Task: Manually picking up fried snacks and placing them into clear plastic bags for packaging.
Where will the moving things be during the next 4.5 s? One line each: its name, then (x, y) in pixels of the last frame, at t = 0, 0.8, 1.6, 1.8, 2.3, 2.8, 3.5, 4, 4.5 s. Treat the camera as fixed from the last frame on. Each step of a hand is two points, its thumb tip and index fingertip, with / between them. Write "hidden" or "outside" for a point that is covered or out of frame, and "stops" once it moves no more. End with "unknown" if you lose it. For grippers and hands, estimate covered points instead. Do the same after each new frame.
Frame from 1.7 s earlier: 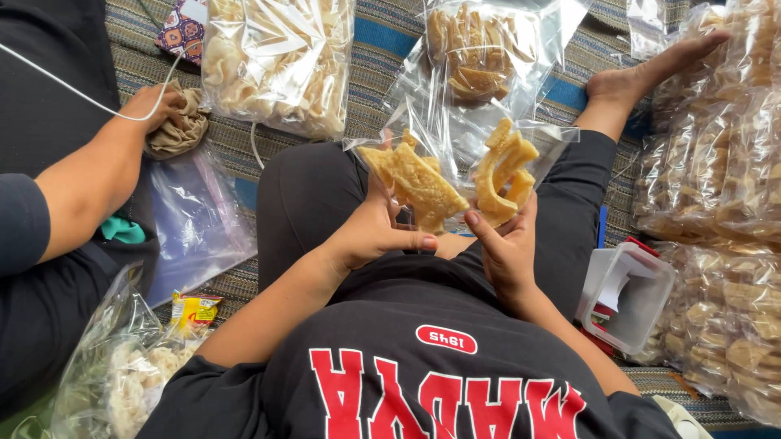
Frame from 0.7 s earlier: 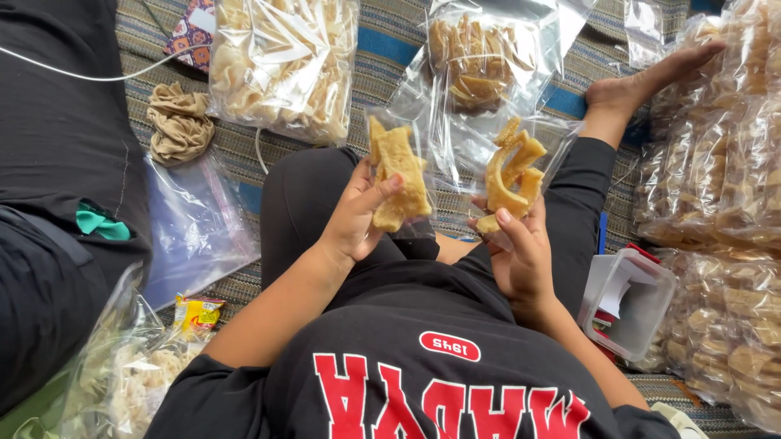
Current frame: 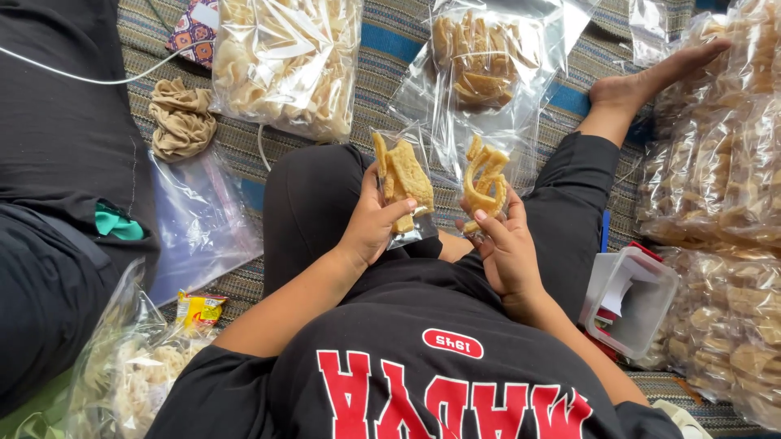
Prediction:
small clear packet of fried crackers: (403, 180) (434, 197) (261, 200) (215, 200) stops
small clear packet of curled fried crackers: (484, 180) (469, 175) (520, 171) (613, 161) (607, 178) (511, 214) (508, 113) (518, 114) (523, 118)
large clear bag partly filled with cracker packets: (481, 83) (481, 83) (481, 83) (481, 83) (481, 83) (492, 63) (496, 44) (493, 41) (493, 58)
left hand: (415, 202)/(390, 161) (429, 209)/(385, 147) (271, 161)/(233, 118) (404, 183)/(415, 152) (456, 153)/(455, 156) (449, 148)/(454, 154) (460, 136)/(491, 125) (447, 148)/(487, 135) (441, 118)/(430, 124)
right hand: (479, 214)/(498, 182) (470, 218)/(492, 180) (521, 204)/(543, 174) (620, 195)/(651, 170) (619, 201)/(645, 186) (537, 214)/(530, 206) (497, 129)/(519, 126) (521, 138)/(533, 143) (516, 147)/(540, 157)

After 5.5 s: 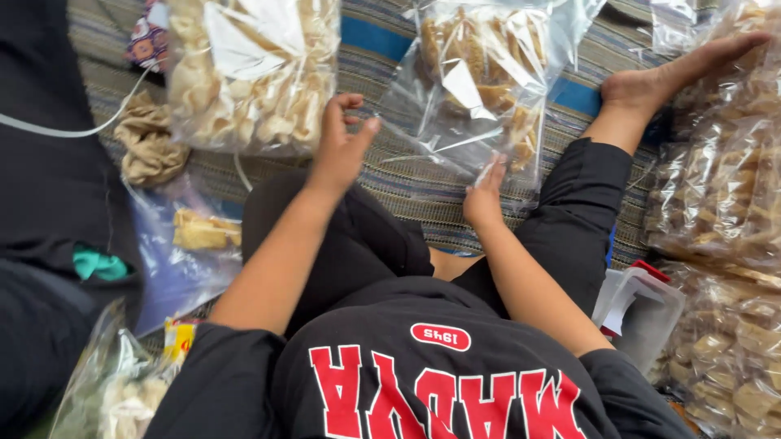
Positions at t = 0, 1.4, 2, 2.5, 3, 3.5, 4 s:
small clear packet of fried crackers: (205, 230) (413, 321) (416, 301) (462, 349) (450, 366) (475, 336) (450, 387)
large clear bag partly filled with cracker packets: (483, 93) (466, 254) stops
left hand: (376, 119)/(358, 99) (374, 317)/(398, 277) (399, 331)/(399, 244) (406, 362)/(407, 311) (359, 340)/(380, 326) (402, 373)/(404, 328) (425, 420)/(445, 375)
right hand: (474, 187)/(495, 166) (466, 344)/(470, 270) (510, 328)/(511, 310) (560, 350)/(567, 334) (562, 367)/(566, 356) (516, 373)/(542, 307) (508, 379)/(522, 373)

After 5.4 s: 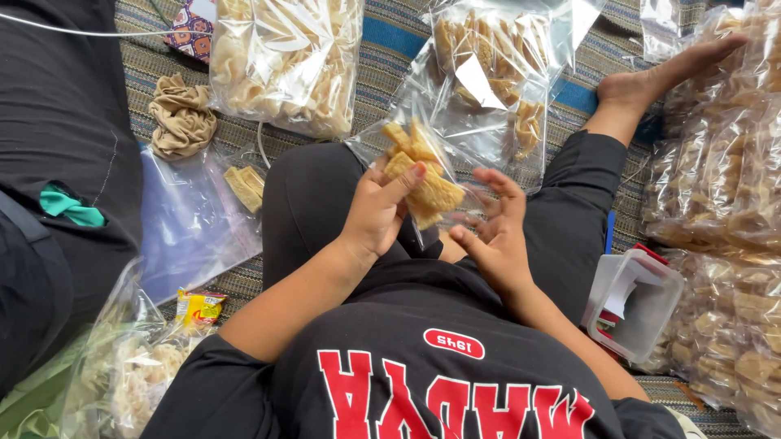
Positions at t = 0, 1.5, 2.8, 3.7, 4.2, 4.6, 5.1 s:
small clear packet of fried crackers: (419, 174) (506, 125) stops
small clear packet of flat fried crackers: (245, 187) (245, 187) (245, 187) (237, 173) (244, 111) (427, 169) (442, 173)
large clear bag partly filled with cracker packets: (493, 83) (505, 28) (493, 40) (484, 67) stops
left hand: (420, 167)/(415, 148) (456, 147)/(477, 136) (445, 163)/(458, 139) (240, 185)/(206, 179) (247, 118)/(219, 84) (432, 206)/(413, 143) (381, 158)/(360, 123)
right hand: (449, 230)/(489, 173) (496, 135)/(519, 148) (481, 150)/(493, 159) (433, 201)/(432, 191) (439, 205)/(433, 185) (443, 218)/(441, 186) (451, 206)/(458, 180)

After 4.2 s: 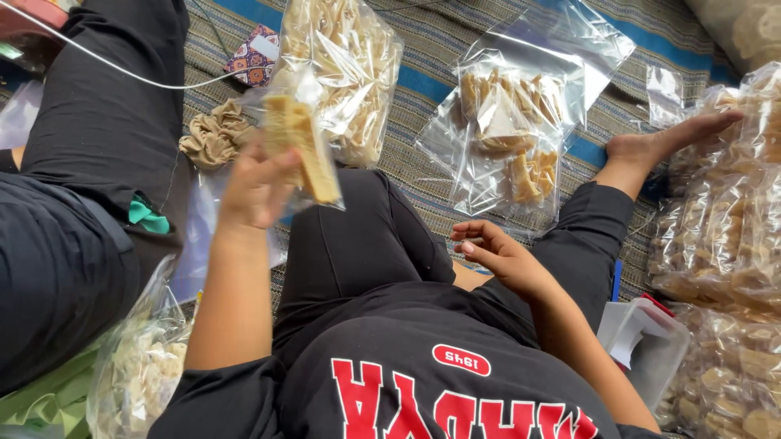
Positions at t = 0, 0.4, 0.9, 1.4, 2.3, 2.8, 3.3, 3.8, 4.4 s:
small clear packet of flat fried crackers: (299, 149) (458, 211) (470, 216) (483, 216) (499, 238) (467, 198) (463, 217) (445, 215) (458, 234)
left hand: (300, 155)/(280, 125) (461, 244)/(445, 187) (419, 197)/(398, 167) (402, 145)/(392, 90) (427, 160)/(425, 174) (475, 236)/(465, 194) (449, 215)/(453, 204) (439, 200)/(444, 198) (470, 236)/(456, 202)
right hand: (463, 245)/(457, 226) (469, 257)/(467, 228) (476, 246)/(483, 223) (494, 248)/(498, 223) (514, 264)/(519, 240) (464, 276)/(487, 225) (482, 252)/(486, 234) (475, 265)/(487, 228) (468, 266)/(469, 234)

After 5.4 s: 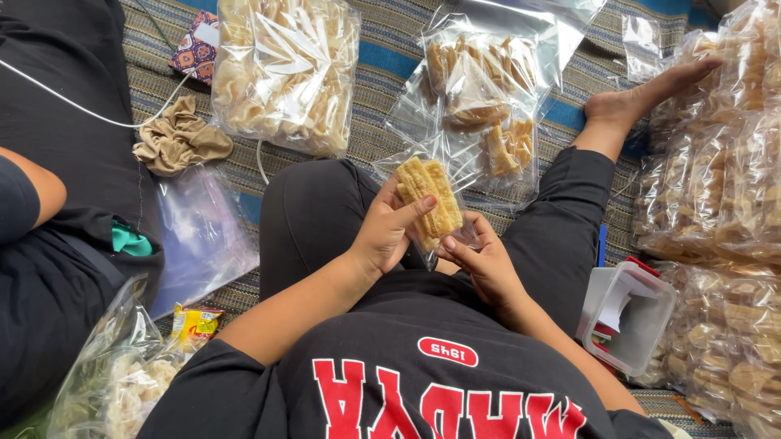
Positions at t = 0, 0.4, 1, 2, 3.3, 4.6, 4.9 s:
small clear packet of flat fried crackers: (427, 200) (416, 196) (440, 215) (431, 198) (446, 220) (460, 205) (441, 209)
left hand: (437, 197)/(425, 173) (424, 185)/(414, 160) (452, 219)/(434, 163) (418, 184)/(425, 166) (443, 257)/(442, 215) (426, 279)/(452, 189) (427, 231)/(429, 189)
right hand: (446, 238)/(453, 221) (456, 231)/(455, 218) (443, 258)/(448, 227) (481, 245)/(478, 213) (467, 225)/(457, 214) (483, 268)/(489, 188) (465, 262)/(472, 195)

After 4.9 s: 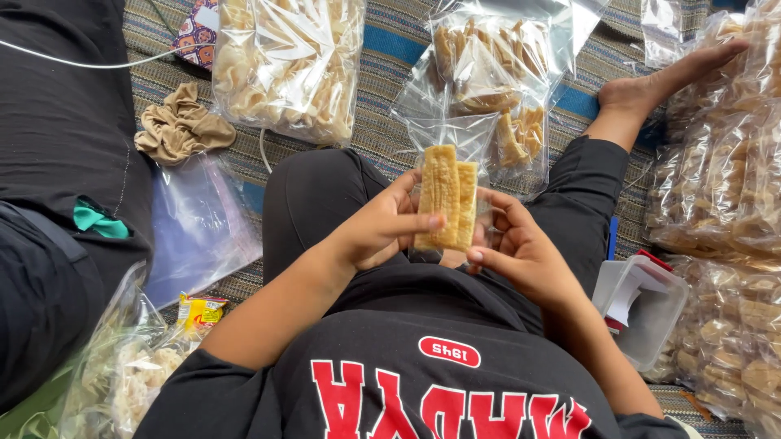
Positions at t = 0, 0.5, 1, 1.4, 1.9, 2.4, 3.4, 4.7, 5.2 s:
small clear packet of flat fried crackers: (448, 198) (428, 194) (567, 187) (534, 210) (511, 197) (478, 140) (490, 136) stops
large clear bag partly filled with cracker packets: (492, 85) (492, 85) (492, 85) (495, 70) (494, 66) (490, 61) (490, 77) (490, 72) (490, 87)
left hand: (434, 220)/(436, 176) (430, 186)/(424, 186) (459, 196)/(455, 171) (455, 182)/(460, 174) (459, 160)/(483, 147) (453, 156)/(483, 148) (434, 147)/(430, 155) (412, 107)/(408, 113) (212, 187)/(184, 176)
right hand: (472, 252)/(480, 184) (432, 242)/(435, 202) (580, 200)/(595, 192) (563, 222)/(567, 209) (532, 214)/(539, 206) (477, 158)/(490, 166) (465, 161)/(468, 145) (458, 171)/(479, 145) (482, 201)/(477, 195)

